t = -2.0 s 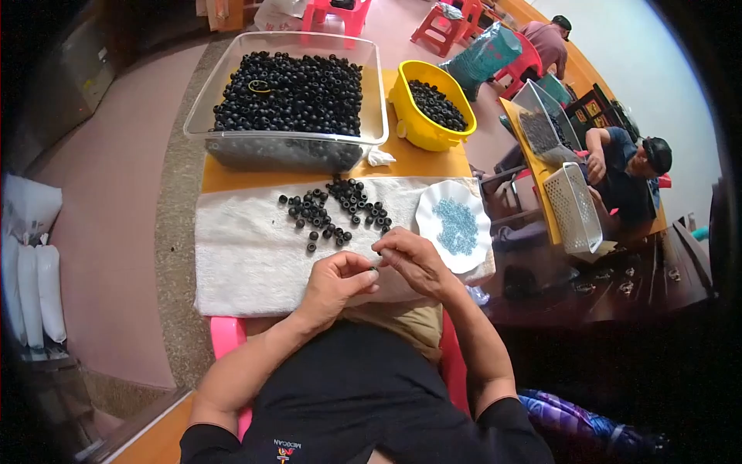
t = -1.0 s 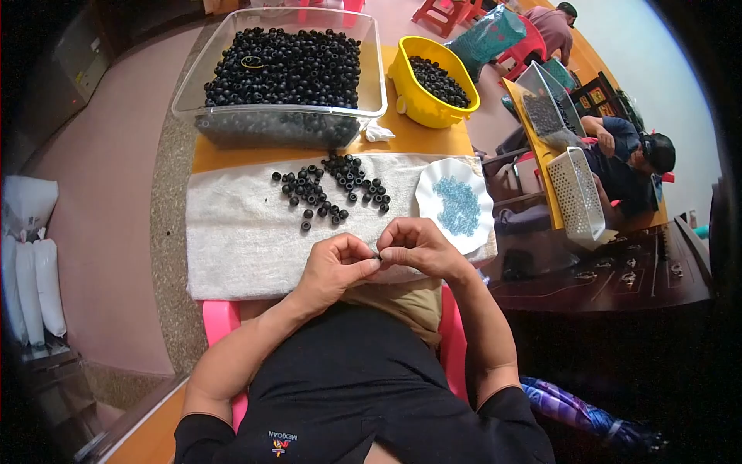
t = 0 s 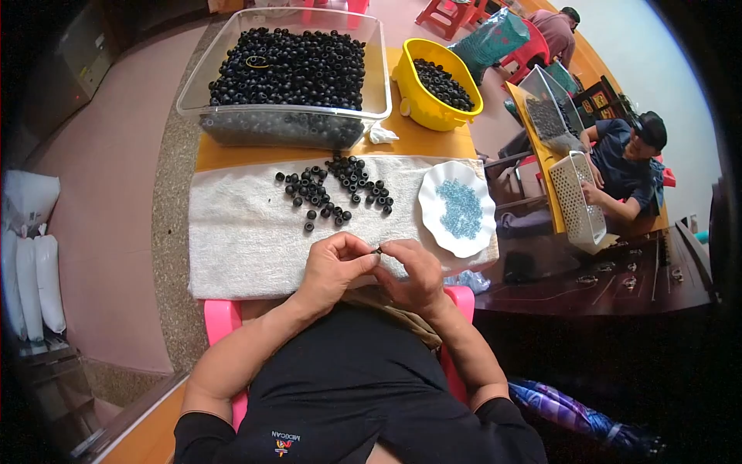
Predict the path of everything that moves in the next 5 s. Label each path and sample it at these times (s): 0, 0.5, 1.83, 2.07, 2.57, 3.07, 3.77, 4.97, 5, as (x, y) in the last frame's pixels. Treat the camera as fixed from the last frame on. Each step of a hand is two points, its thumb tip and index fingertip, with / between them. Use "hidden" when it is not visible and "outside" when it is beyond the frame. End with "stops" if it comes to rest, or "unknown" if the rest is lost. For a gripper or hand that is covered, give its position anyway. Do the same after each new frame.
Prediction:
black plastic bead: (378, 252) (381, 253) (464, 100) hidden hidden hidden hidden hidden hidden
right hand: (380, 267)/(388, 247) (380, 261)/(391, 241) (461, 113)/(466, 96) (442, 123)/(443, 107) (371, 210)/(367, 198) (361, 209)/(362, 201) (376, 258)/(373, 241) (388, 259)/(385, 256) (388, 260)/(385, 256)

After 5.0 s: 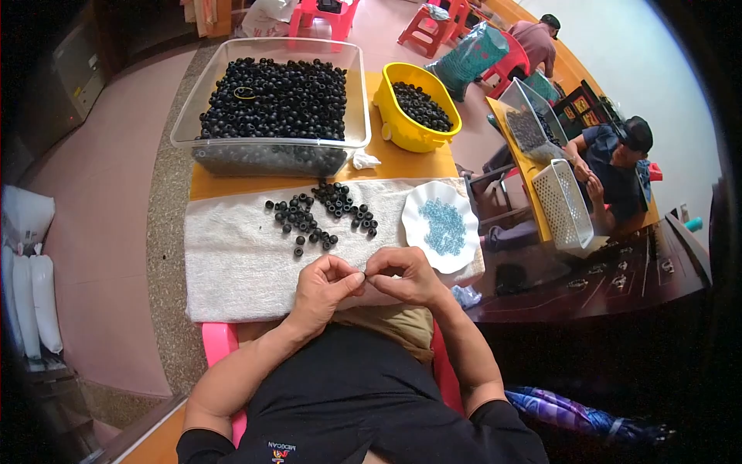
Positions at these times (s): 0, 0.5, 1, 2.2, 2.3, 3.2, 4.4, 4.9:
right hand: (375, 280)/(372, 277) (378, 280)/(377, 278) (372, 283)/(370, 276) (430, 242)/(426, 237) (430, 242)/(427, 237) (429, 238)/(429, 237) (435, 231)/(429, 224) (436, 231)/(436, 225)

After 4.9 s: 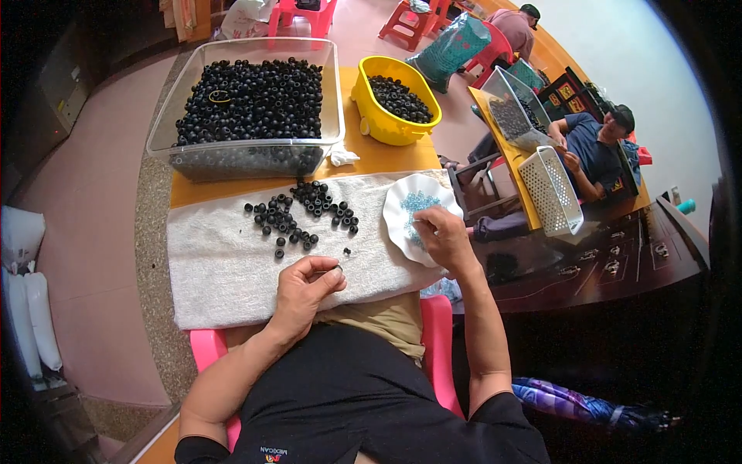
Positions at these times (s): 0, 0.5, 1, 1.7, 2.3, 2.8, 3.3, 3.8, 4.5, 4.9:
small black plastic insert: (347, 252) (347, 252) (347, 252) (347, 252) (349, 250) (345, 260) (347, 263) (357, 268) (351, 273) hidden
tiny light blue bead: (414, 219) (360, 264) (349, 272) hidden hidden hidden hidden hidden hidden hidden
right hand: (420, 224)/(419, 219) (367, 270)/(363, 261) (356, 277)/(349, 272) (359, 255)/(354, 245) (353, 257)/(351, 249) (349, 264)/(350, 259) (351, 267)/(350, 259) (361, 276)/(359, 268) (359, 280)/(355, 273) (354, 275)/(352, 264)

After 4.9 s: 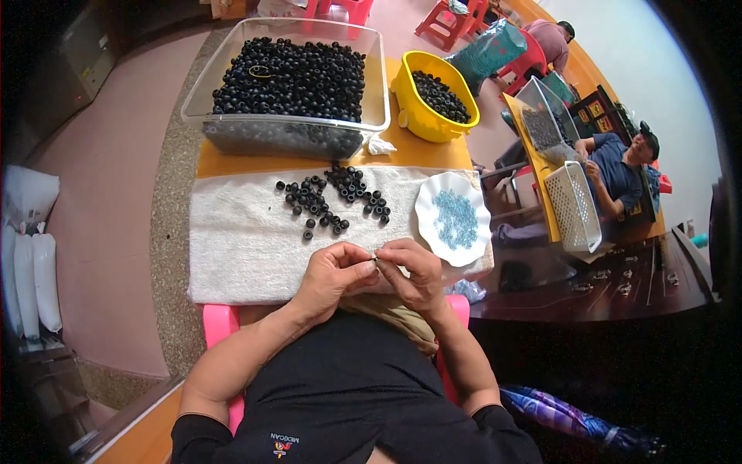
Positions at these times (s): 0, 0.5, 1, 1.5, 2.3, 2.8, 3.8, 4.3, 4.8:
black plastic bead: hidden hidden hidden hidden hidden hidden (379, 218) (372, 246) (372, 260)
right hand: (380, 265)/(380, 253) (375, 269)/(381, 249) (375, 264)/(388, 245) (372, 268)/(380, 252) (443, 158)/(446, 145) (394, 200)/(395, 191) (384, 223)/(384, 215) (378, 253)/(378, 240) (374, 270)/(374, 252)

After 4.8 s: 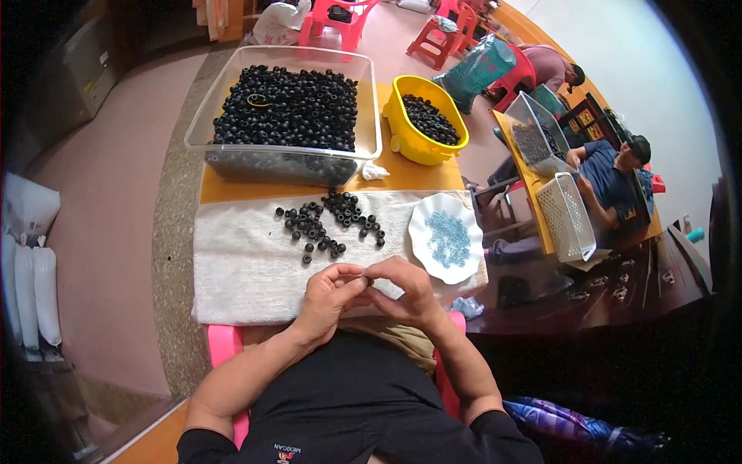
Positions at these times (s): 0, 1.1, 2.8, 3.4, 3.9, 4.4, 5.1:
black plastic bead: (369, 281) (367, 281) (376, 292) (381, 297) (371, 282) stops
left hand: (360, 279)/(363, 272) (360, 280)/(361, 278) (370, 292)/(371, 288) (376, 297)/(375, 292) (365, 282)/(365, 280) (373, 289)/(373, 286) (373, 287)/(371, 284)
right hand: (370, 290)/(370, 273) (432, 248)/(433, 243) (379, 293)/(378, 290) (384, 297)/(384, 295) (378, 283)/(378, 277) (321, 239)/(317, 228) (338, 233)/(335, 228)

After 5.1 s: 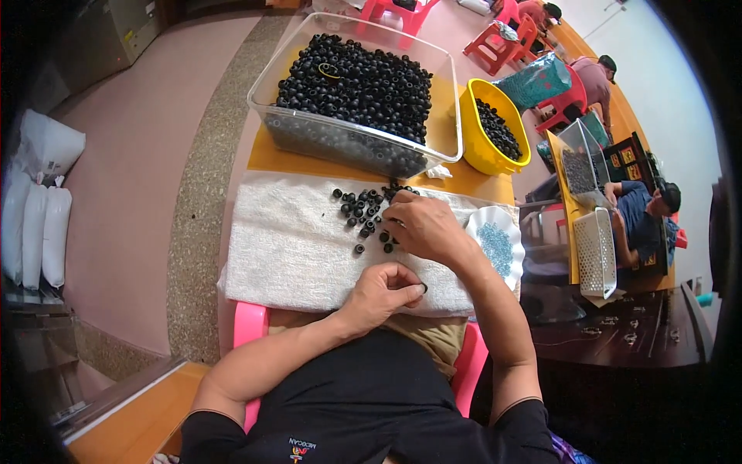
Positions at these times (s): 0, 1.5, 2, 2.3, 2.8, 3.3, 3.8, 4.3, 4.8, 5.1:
right hand: (394, 227)/(391, 221) (425, 276)/(424, 274) (425, 282)/(424, 274) (423, 280)/(425, 272) (425, 284)/(426, 278) (430, 288)/(431, 284) (426, 291)/(427, 286) (425, 293)/(424, 286) (417, 296)/(427, 277) (418, 295)/(429, 277)

